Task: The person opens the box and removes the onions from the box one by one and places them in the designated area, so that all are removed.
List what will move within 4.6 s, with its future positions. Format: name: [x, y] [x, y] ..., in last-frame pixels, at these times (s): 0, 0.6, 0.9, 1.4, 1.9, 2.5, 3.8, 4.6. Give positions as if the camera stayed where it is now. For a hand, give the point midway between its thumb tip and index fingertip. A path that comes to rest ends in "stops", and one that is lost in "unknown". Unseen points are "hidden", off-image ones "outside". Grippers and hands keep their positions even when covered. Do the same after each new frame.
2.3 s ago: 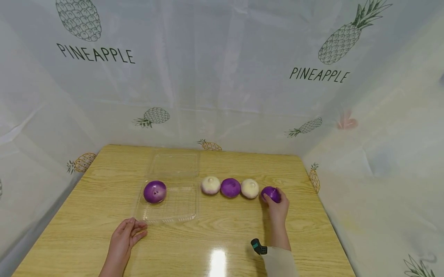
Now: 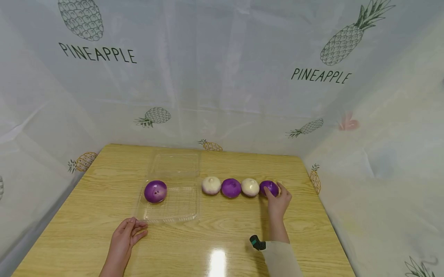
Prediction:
right hand: [273, 187] [250, 187] [235, 193] [211, 200] [194, 206] [175, 209] [156, 194] [156, 196]

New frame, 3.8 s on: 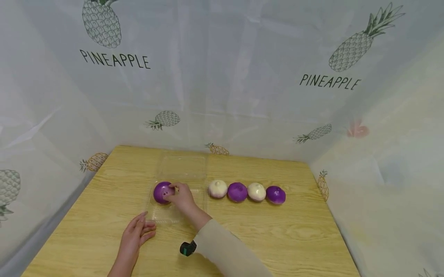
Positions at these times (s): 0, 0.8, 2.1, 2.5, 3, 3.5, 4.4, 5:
purple and white onion: [164, 193] [163, 196] [159, 210] [159, 213] [166, 207] [201, 197] [281, 185] [294, 188]
right hand: [164, 195] [164, 197] [156, 207] [157, 212] [164, 207] [200, 196] [282, 184] [298, 189]

